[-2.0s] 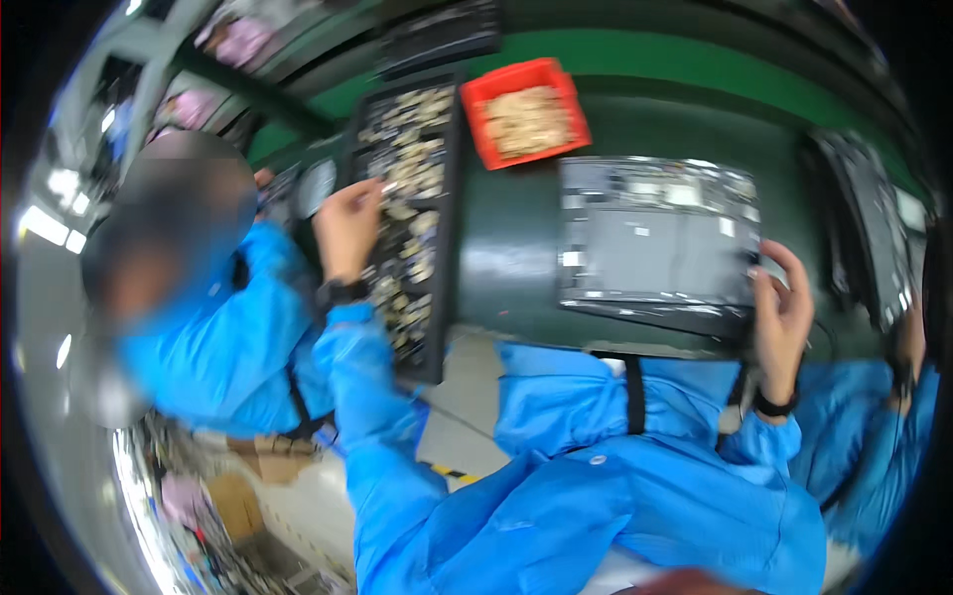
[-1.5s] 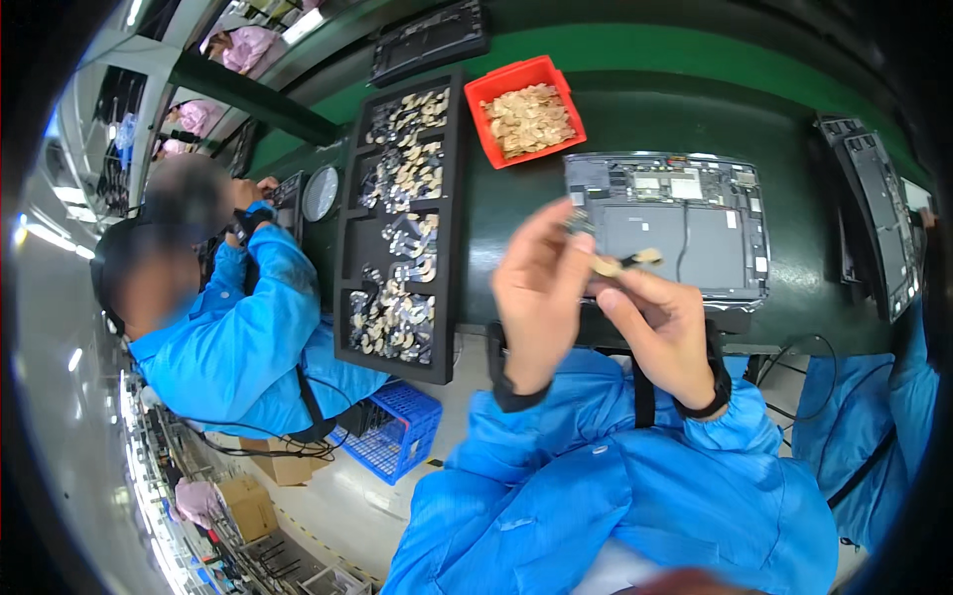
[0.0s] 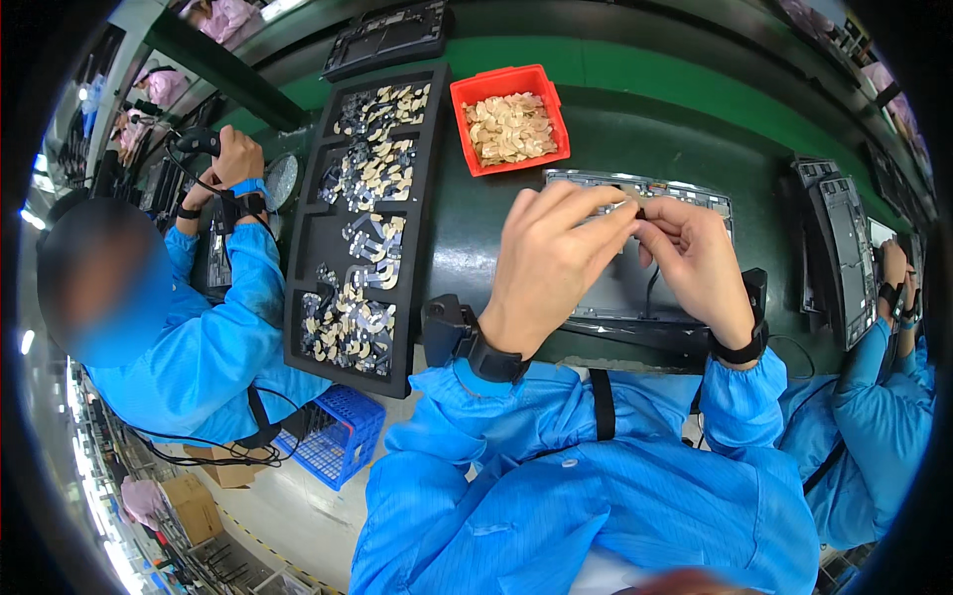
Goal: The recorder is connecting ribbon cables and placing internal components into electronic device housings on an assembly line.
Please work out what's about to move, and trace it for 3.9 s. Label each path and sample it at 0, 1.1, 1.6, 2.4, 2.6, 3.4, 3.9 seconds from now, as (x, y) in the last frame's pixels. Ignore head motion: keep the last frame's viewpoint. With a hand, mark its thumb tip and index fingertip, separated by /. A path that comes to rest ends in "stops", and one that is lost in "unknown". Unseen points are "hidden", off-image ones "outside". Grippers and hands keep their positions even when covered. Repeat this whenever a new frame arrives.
open tablet housing on foam pad: (643, 256) (643, 256) (631, 305) (634, 302) (634, 302) (634, 302) (651, 300)
black ribbon cable: (634, 210) (729, 242) (703, 283) (691, 272) (691, 272) (700, 278) (717, 290)
left hand: (619, 231)/(625, 205) (686, 283)/(670, 250) (647, 283)/(684, 250) (654, 291)/(669, 268) unknown
right hand: (637, 227)/(621, 215) (722, 247)/(709, 234) (707, 277)/(706, 276) (694, 265)/(692, 264) (694, 264)/(692, 266) (727, 263)/(735, 231) (773, 282)/(774, 260)

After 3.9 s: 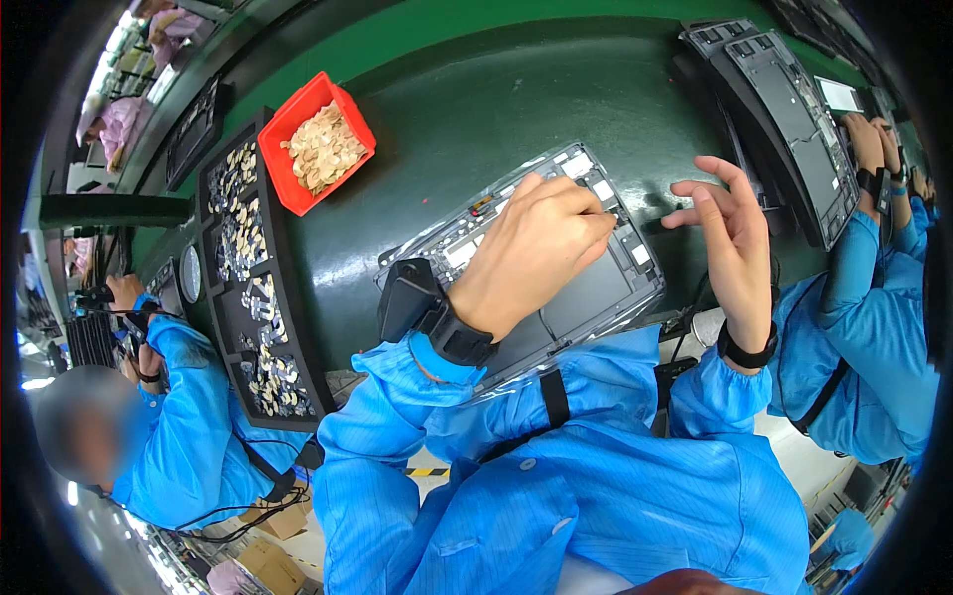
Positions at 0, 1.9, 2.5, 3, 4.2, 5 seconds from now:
open tablet housing on foam pad: (524, 271) (515, 256) (524, 180) (327, 33) (193, 133) (193, 133)
open tablet housing on foam pad: (789, 134) (789, 134) (789, 134) (789, 134) (787, 145) (554, 183)
left hand: (600, 244)/(605, 228) (617, 272)/(610, 219) (639, 384)/(651, 273) (549, 328)/(541, 281) (339, 330)/(328, 315) (213, 265)/(202, 261)
right hand: (698, 191)/(694, 162) (633, 227)/(629, 224) (725, 120)/(712, 94) outside (849, 187)/(838, 156) (500, 253)/(492, 251)

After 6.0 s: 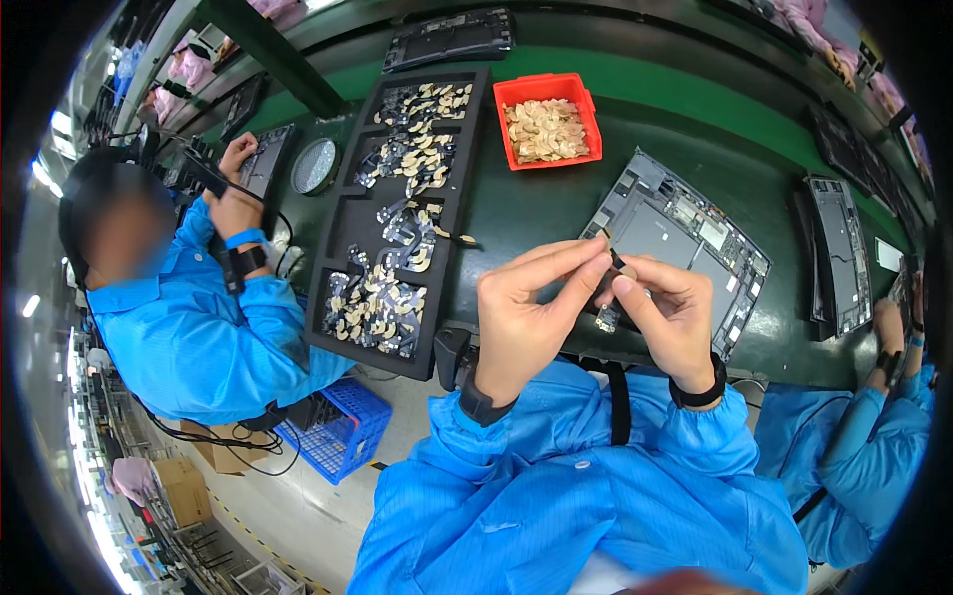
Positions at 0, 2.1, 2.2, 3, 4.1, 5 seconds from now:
open tablet housing on foam pad: (681, 253) (681, 253) (681, 253) (683, 319) (692, 320) (692, 320)
black ribbon cable: (615, 265) (641, 195) (640, 191) (775, 344) (754, 291) (752, 292)
left hand: (594, 266)/(590, 233) (617, 174)/(607, 169) (631, 189)/(622, 181) (631, 370)/(625, 331) (698, 291)/(736, 288) (702, 295)/(737, 287)
right hand: (615, 287)/(602, 256) (670, 219)/(659, 189) (662, 223)/(652, 190) (776, 342)/(774, 333) (757, 289)/(754, 291) (757, 289)/(753, 292)

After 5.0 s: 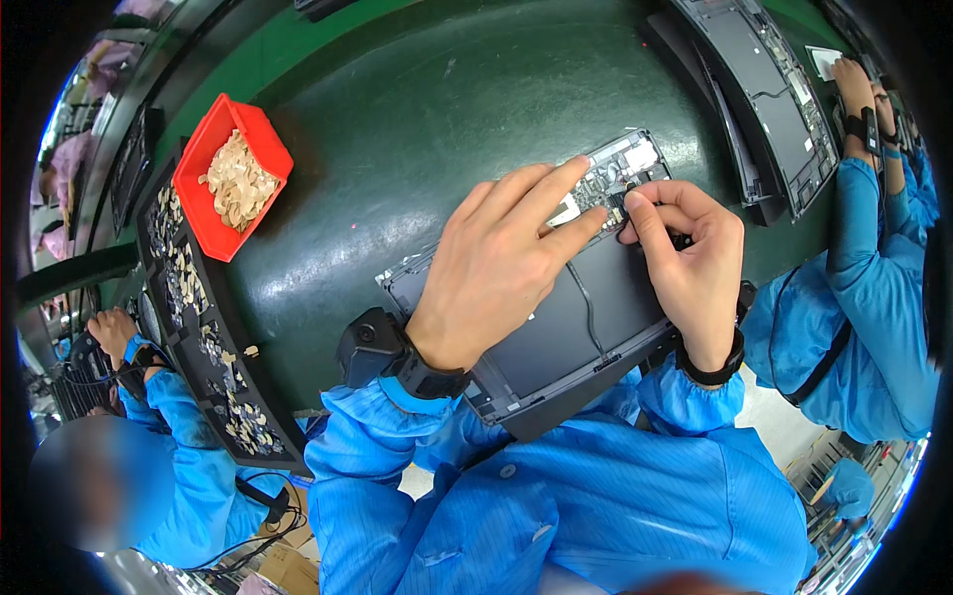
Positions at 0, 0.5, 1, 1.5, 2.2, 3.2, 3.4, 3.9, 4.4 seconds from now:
open tablet housing on foam pad: (542, 280) (542, 280) (542, 280) (542, 280) (559, 271) (551, 263) (544, 243) (608, 106) (186, 74)
black ribbon cable: (628, 202) (626, 205) (616, 208) (644, 214) (667, 229) hidden hidden hidden hidden
left hand: (541, 247)/(595, 214) (541, 248)/(594, 214) (538, 239)/(596, 206) (584, 232)/(613, 194) (649, 249)/(661, 228) (673, 264)/(665, 214) (656, 326)/(660, 226) (607, 417)/(644, 358) (474, 351)/(458, 315)
right hand: (634, 198)/(633, 199) (633, 201)/(632, 201) (624, 200)/(620, 203) (678, 200)/(676, 172) (713, 203)/(713, 175) (680, 212)/(671, 210) (688, 208)/(683, 208) (788, 99)/(764, 59) outside

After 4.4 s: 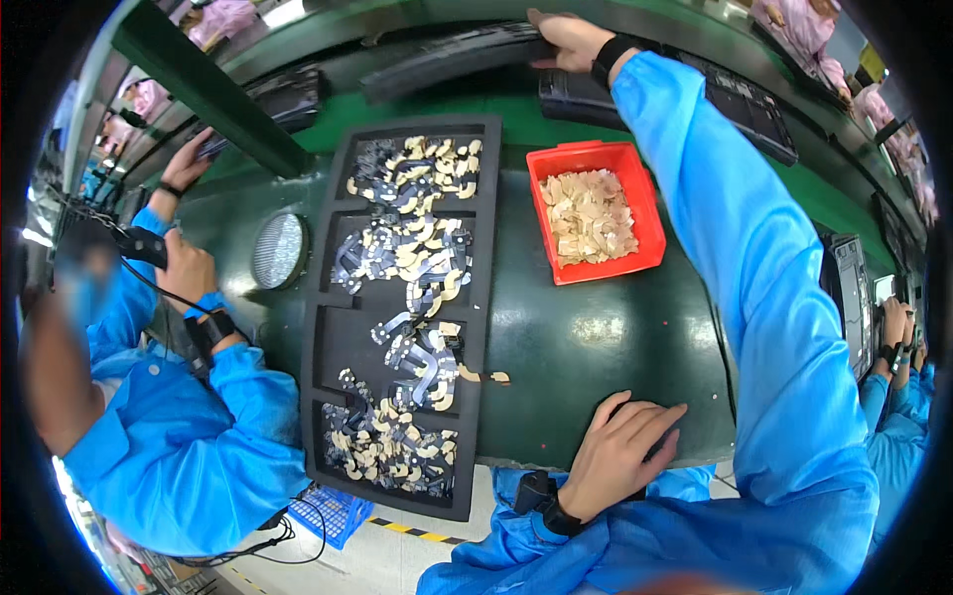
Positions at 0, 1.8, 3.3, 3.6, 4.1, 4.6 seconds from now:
open tablet housing on foam pad: (742, 109) (625, 48) (700, 370) stops
black ribbon cable: hidden hidden (700, 314) (720, 336) (691, 374) (698, 381)
ribbon cable with tan backing: hidden hidden (673, 354) (615, 339) (567, 332) (567, 332)
left hand: (678, 438)/(688, 408) (671, 467)/(673, 438) (666, 372)/(670, 339) (588, 347)/(576, 329) (676, 382)/(671, 354) (686, 392)/(690, 375)
right hand: (540, 8)/(538, 20) (717, 36)/(701, 26) (716, 314)/(692, 287) (726, 346)/(708, 320) (703, 375)/(681, 360) (709, 378)/(687, 369)

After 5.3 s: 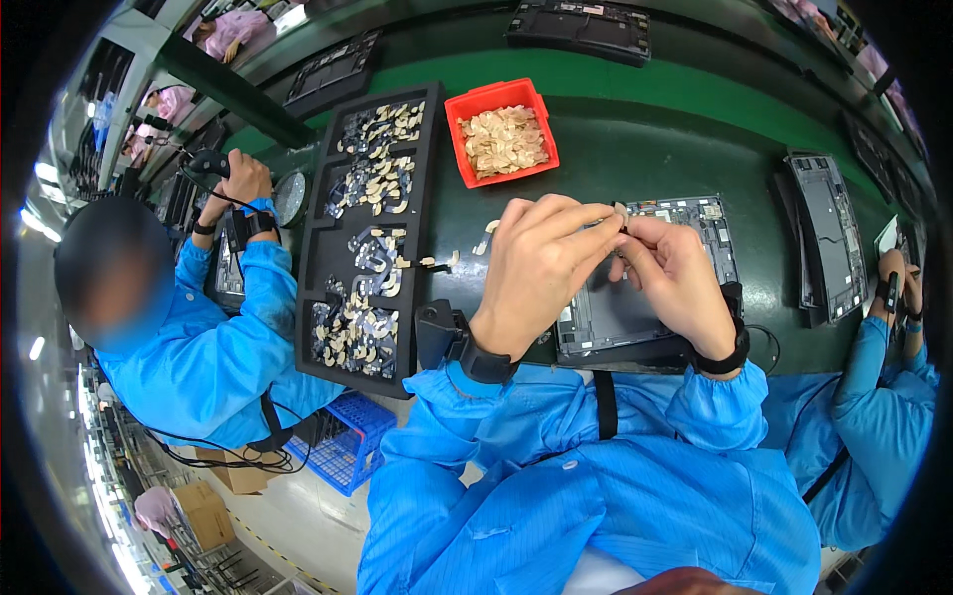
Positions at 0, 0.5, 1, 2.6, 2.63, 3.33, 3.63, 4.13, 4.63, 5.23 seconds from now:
black ribbon cable: (621, 223) (600, 223) (696, 268) (651, 289) (646, 287) (689, 376) (692, 398) (657, 431) (663, 432) (675, 429)
left hand: (607, 245)/(611, 223) (549, 185)/(547, 181) (491, 372)/(489, 370) (558, 345)/(520, 366) (562, 346)/(525, 365) (676, 392)/(660, 402) (682, 423)/(666, 427) (531, 384)/(488, 367) (525, 392)/(524, 384) (520, 384)/(513, 375)
right hand: (620, 242)/(604, 244) (615, 247)/(590, 240) (699, 298)/(681, 274) (675, 341)/(660, 288) (672, 339)/(657, 287) (684, 383)/(662, 363) (681, 419)/(668, 403) (655, 432)/(643, 423) (664, 446)/(646, 425) (669, 435)/(666, 424)

